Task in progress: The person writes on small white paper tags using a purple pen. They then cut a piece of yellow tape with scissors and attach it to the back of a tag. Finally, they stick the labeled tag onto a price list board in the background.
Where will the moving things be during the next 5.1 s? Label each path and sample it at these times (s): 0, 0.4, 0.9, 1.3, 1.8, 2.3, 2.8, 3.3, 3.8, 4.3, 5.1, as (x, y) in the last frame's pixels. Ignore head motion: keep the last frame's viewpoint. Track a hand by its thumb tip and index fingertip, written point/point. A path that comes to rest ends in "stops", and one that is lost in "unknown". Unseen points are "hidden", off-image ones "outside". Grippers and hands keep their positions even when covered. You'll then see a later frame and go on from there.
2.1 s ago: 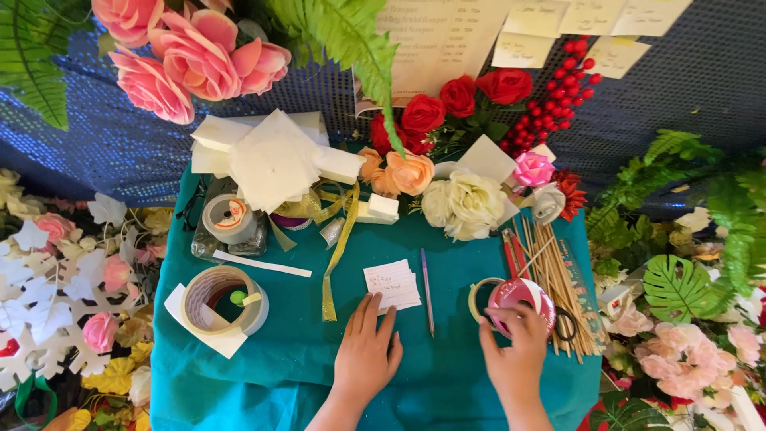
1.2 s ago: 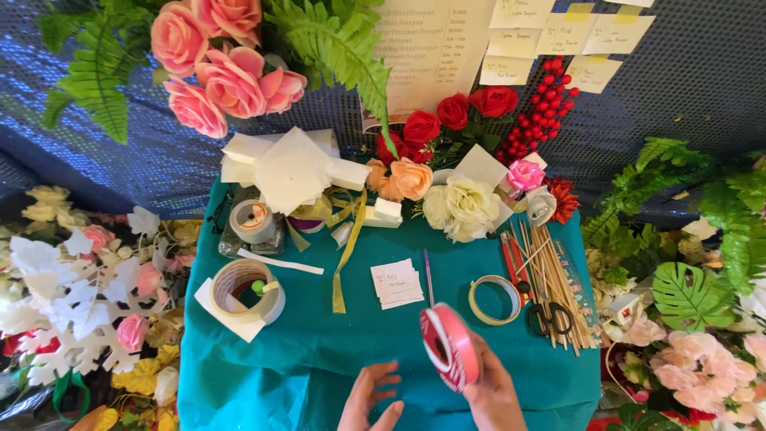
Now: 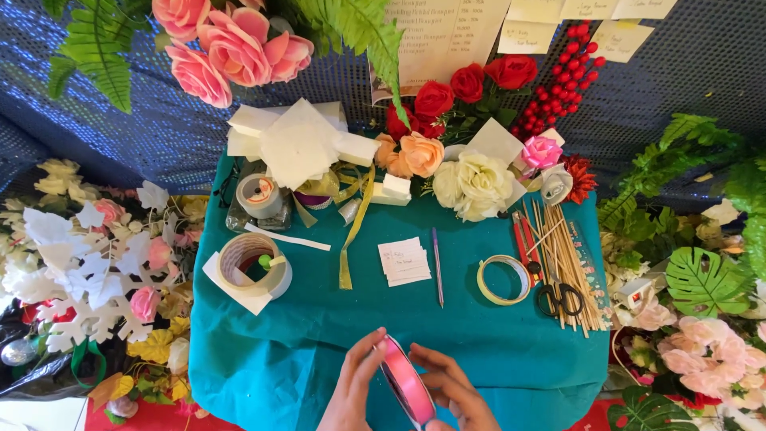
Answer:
pink ribbon spool with red label: (406, 382) (408, 384) (400, 380) (407, 380) (408, 377) (405, 376) (401, 374) (374, 355) (360, 364) (354, 368) (329, 369)
small narrow strip of yellow tape: (278, 261) (278, 261) (278, 261) (278, 261) (278, 261) (278, 261) (278, 261) (278, 261) (273, 263) (267, 264) (316, 329)
left hand: (410, 424)/(393, 346) (395, 424)/(383, 334) outside/(381, 328) outside/(387, 333) (409, 425)/(392, 327) (409, 417)/(390, 327) (415, 413)/(396, 326) (389, 374)/(366, 315) (361, 376)/(357, 332) (357, 377)/(353, 337) (333, 384)/(338, 328)
right hand: (420, 412)/(406, 376) (419, 420)/(410, 379) (417, 430)/(400, 381) (411, 417)/(403, 377) (411, 420)/(403, 373) (405, 422)/(402, 370) (407, 403)/(397, 381) (408, 329)/(400, 326) (285, 262)/(284, 263) (275, 262)/(277, 261) (330, 324)/(324, 321)

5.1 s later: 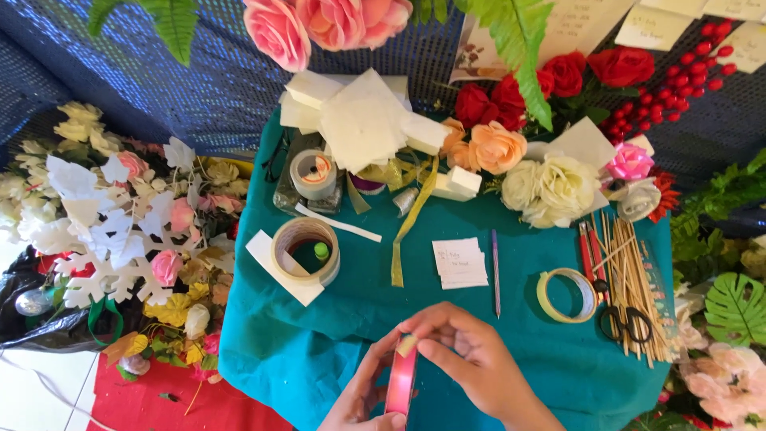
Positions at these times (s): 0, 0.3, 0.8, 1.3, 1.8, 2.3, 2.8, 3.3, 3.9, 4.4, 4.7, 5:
pink ribbon spool with red label: (401, 381) (421, 401) (434, 394) (452, 399) (459, 398) (455, 402) (455, 393) (467, 397) (475, 397) (468, 398) (461, 398) (457, 402)
small narrow strip of yellow tape: (407, 345) (446, 385) (450, 323) (469, 315) (492, 328) (499, 381) (492, 376) (538, 351) (544, 333) (535, 342) (535, 354) (514, 371)
left hand: (414, 403)/(404, 333) outside/(425, 343) (439, 421)/(437, 343) outside/(447, 343) outside/(457, 349) outside/(453, 352) outside/(448, 342) outside/(454, 343) outside/(475, 366) outside/(477, 356) outside/(467, 361) outside/(457, 384)
right hand: (422, 341)/(411, 334) (465, 375)/(452, 365) (444, 424)/(455, 334) (474, 422)/(476, 328) outside/(489, 339) (497, 403)/(467, 375) outside/(492, 373) outside/(532, 361) outside/(539, 353) outside/(533, 360) outside/(532, 369) outside/(517, 376)

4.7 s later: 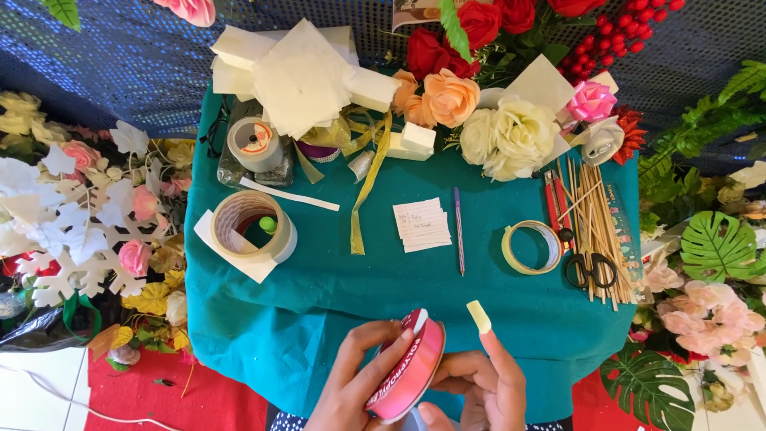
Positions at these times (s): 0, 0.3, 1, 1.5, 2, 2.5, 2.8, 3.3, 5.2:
pink ribbon spool with red label: (407, 366) (402, 371) (399, 355) (401, 351) (400, 350) (398, 351) (395, 349) (409, 350) (207, 145)
small narrow strip of yellow tape: (479, 316) (462, 334) (419, 383) (418, 377) (418, 374) (416, 375) (415, 376) (430, 377) hidden
left hand: (423, 404)/(410, 329) (408, 410)/(396, 355) (409, 400)/(394, 348) (413, 395)/(396, 345) (414, 396)/(397, 344) (412, 397)/(397, 345) (410, 394)/(397, 347) (427, 401)/(409, 348) (227, 168)/(210, 133)
right hand: (427, 407)/(479, 330) (441, 414)/(467, 338) (440, 387)/(436, 352) (439, 380)/(438, 340) (436, 380)/(439, 345) (434, 380)/(435, 344) (429, 380)/(430, 345) (454, 354)/(452, 322) unknown

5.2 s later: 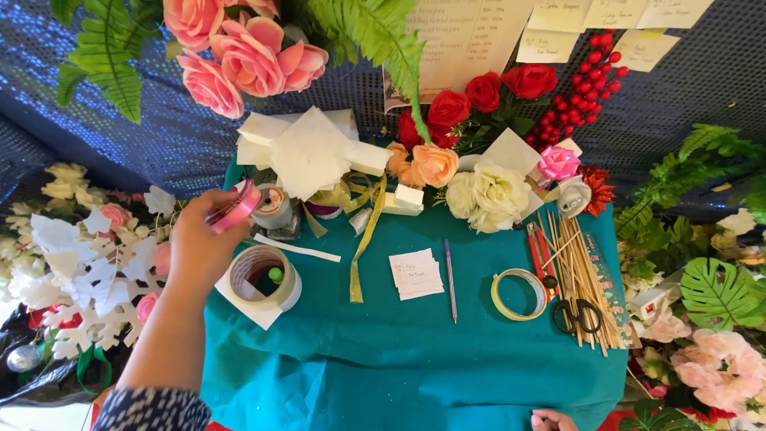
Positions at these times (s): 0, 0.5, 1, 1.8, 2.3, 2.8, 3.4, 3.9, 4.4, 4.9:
pink ribbon spool with red label: (235, 206) (264, 197) (271, 199) stops
yellow tape roll: (518, 295) (518, 295) (518, 295) (518, 295) (518, 295) (518, 295) (473, 340) (422, 408) (432, 427) (431, 425)
black-handled scissors: (573, 308) (573, 308) (573, 308) (573, 308) (575, 307) (543, 324) (505, 366) (471, 412) (473, 400) (490, 402)
left hand: (249, 224)/(238, 196) (279, 223)/(274, 201) (291, 297)/(283, 275) (378, 381)/(379, 363) (374, 376)/(372, 360) (376, 374)/(372, 360) (433, 406)/(410, 349) outside/(412, 349) outside/(433, 379) outside/(437, 385)

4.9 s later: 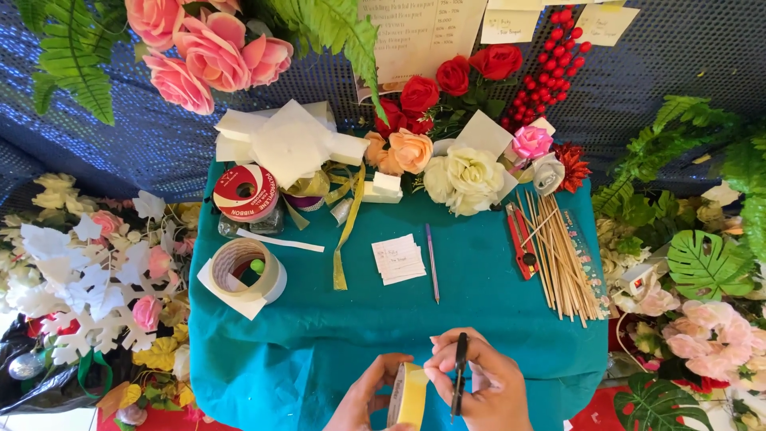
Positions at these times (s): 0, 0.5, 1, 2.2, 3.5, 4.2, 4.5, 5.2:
yellow tape roll: (407, 399) (410, 404) (412, 408) (378, 416) (377, 411) (392, 423) outside (361, 386)
black-handled scissors: (460, 372) (463, 359) (459, 359) (450, 412) (438, 405) (447, 404) (469, 409) (533, 296)
small square piece of yellow tape: hidden hidden hidden (401, 370) (407, 369) (410, 375) (389, 388) (342, 306)
left hand: (422, 413)/(415, 363) (419, 429)/(418, 376) (415, 428)/(424, 359) outside/(410, 346) outside/(421, 351) (395, 420)/(418, 364) outside/(384, 378) (364, 368)/(328, 305)
right hand: (428, 374)/(438, 367) (435, 354)/(448, 350) (428, 355)/(442, 350) outside/(433, 420) (427, 425)/outside outside (464, 425)/outside (529, 314)/(547, 298)

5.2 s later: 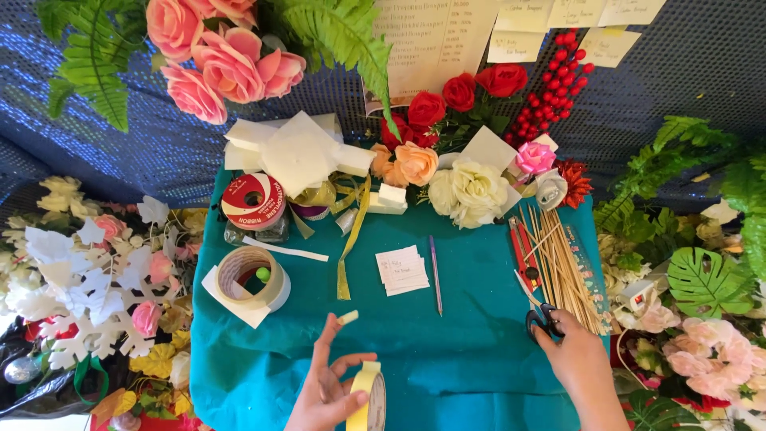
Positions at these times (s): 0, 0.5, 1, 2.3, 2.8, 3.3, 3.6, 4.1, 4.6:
yellow tape roll: (366, 399) (373, 368) (382, 383) (256, 269) (243, 277) stops
small square piece of yellow tape: (348, 317) (319, 299) (309, 306) (223, 207) (339, 267) (438, 353) (437, 353) (449, 349) (429, 279)
left hand: (370, 381)/(334, 316) (374, 344)/(302, 297) (379, 350)/(295, 304) (278, 276)/(236, 197) (325, 304)/(317, 266) (433, 423)/(430, 371) (434, 417)/(433, 365) (382, 312)/(379, 293) (397, 285)/(390, 251)
right hand: (533, 329)/(551, 313) (505, 334)/(506, 329) outside/(393, 419) (447, 376)/(435, 366) (432, 380)/(424, 372) (448, 348)/(447, 357) (447, 351)/(445, 357) (456, 357)/(455, 348) (431, 324)/(436, 284)

